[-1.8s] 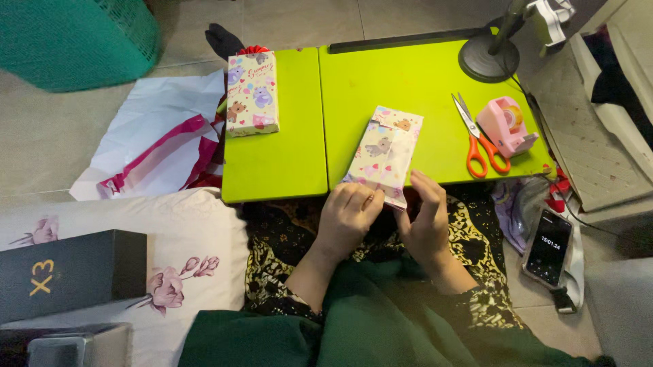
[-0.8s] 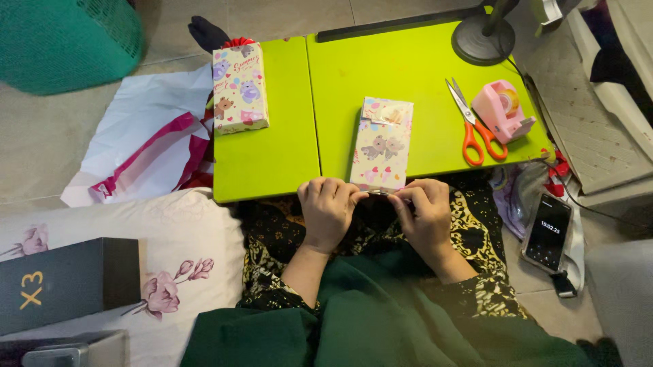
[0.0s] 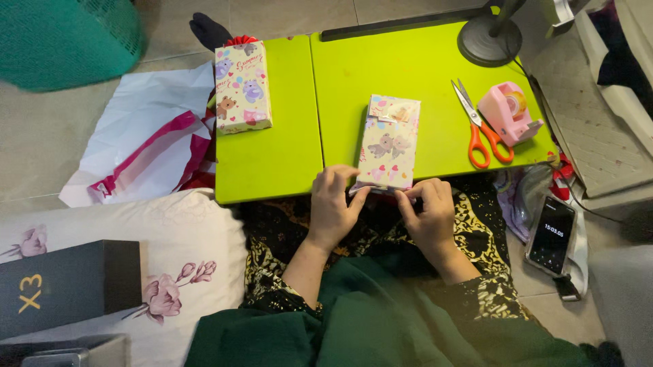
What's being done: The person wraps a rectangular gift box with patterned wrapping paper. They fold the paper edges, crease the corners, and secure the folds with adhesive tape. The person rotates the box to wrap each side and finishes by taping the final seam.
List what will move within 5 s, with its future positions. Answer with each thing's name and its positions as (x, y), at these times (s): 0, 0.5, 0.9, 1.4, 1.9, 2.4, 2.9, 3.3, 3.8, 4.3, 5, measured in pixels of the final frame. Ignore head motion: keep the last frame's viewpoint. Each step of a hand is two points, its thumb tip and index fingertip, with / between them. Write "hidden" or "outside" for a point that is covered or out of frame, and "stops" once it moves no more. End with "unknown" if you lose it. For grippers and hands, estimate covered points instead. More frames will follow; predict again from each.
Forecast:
gift box in cream bear-patterned paper: (389, 143) (393, 139) (392, 140) (390, 148) (382, 157) stops
left hand: (366, 189)/(354, 174) (363, 182)/(361, 171) (357, 182)/(351, 176) (359, 174)/(340, 160) (342, 132)/(321, 118) (359, 129)/(368, 123) (366, 135)/(367, 127) (374, 144)/(375, 130) (376, 146)/(377, 131) (376, 145)/(376, 131) (374, 139)/(371, 132)
right hand: (400, 193)/(410, 195) (401, 188)/(416, 178) (403, 188)/(410, 175) (432, 177)/(437, 173) (431, 128)/(435, 122) (431, 123)/(416, 126) (421, 124)/(415, 108) (402, 142)/(410, 126) (398, 145)/(396, 127) (397, 144)/(400, 124) (398, 142)/(404, 131)

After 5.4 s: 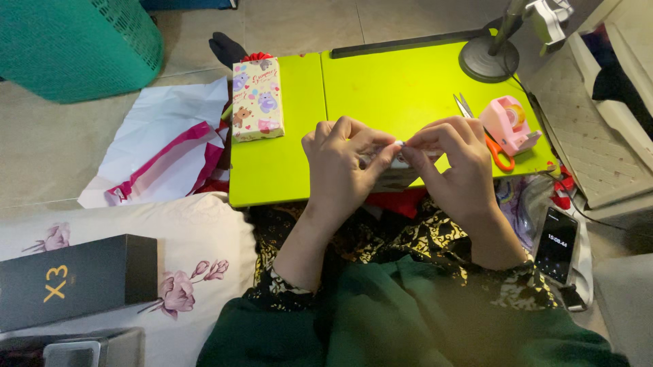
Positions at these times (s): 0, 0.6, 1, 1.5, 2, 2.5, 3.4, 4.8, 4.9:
left hand: (396, 151)/(390, 144) (396, 150)/(388, 142) (397, 150)/(387, 143) (396, 152)/(388, 140) (396, 153)/(391, 143) (396, 154)/(390, 146) (393, 147)/(375, 148) (383, 160)/(356, 141) (380, 160)/(357, 143)
right hand: (405, 149)/(418, 146) (404, 152)/(405, 137) (408, 152)/(409, 146) (405, 153)/(406, 142) (405, 154)/(407, 142) (406, 153)/(408, 145) (402, 150)/(413, 145) (424, 157)/(437, 134) (428, 157)/(438, 134)

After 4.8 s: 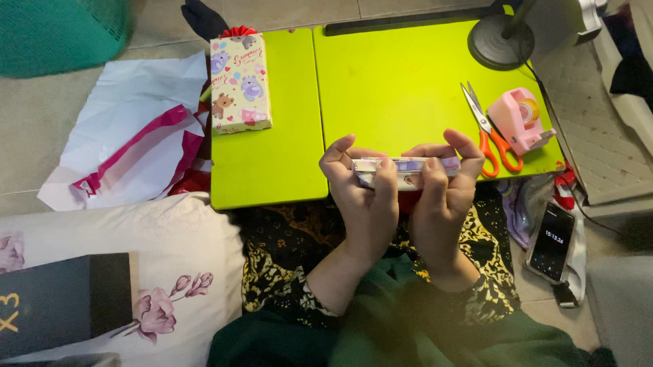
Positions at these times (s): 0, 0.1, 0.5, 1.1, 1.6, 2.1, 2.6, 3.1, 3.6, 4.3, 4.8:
gift box in cream bear-patterned paper: (405, 173) (406, 175) (404, 178) (395, 179) (402, 201) (402, 188) (381, 151) (381, 155) (384, 156) (400, 229) (392, 256)
left hand: (384, 164)/(352, 140) (380, 164)/(354, 141) (373, 167)/(350, 144) (366, 168)/(342, 169) (374, 190)/(345, 206) (370, 188)/(346, 191) (358, 216)/(340, 204) (359, 219)/(342, 207) (358, 205)/(345, 205) (402, 244)/(360, 169) (405, 241)/(384, 184)
right hand: (432, 162)/(448, 134) (437, 163)/(449, 135) (439, 164)/(451, 137) (446, 160)/(436, 160) (439, 178)/(452, 195) (444, 183)/(449, 184) (409, 213)/(425, 204) (407, 213)/(424, 195) (415, 205)/(421, 204) (452, 207)/(444, 203) (416, 234)/(419, 208)

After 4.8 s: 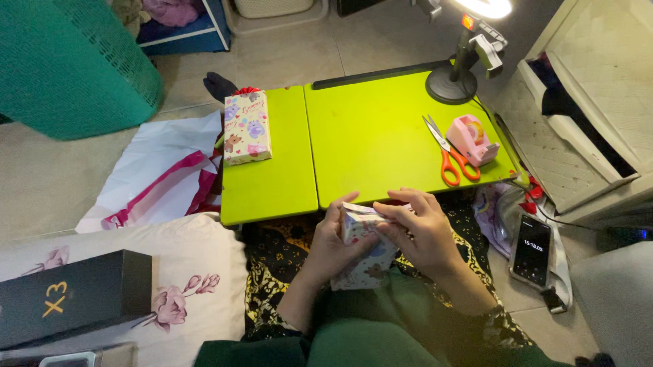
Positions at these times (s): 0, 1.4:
gift box in cream bear-patterned paper: (364, 249) (344, 195)
left hand: (376, 238)/(356, 194) (323, 170)/(288, 169)
right hand: (380, 227)/(380, 206) (429, 182)/(457, 160)

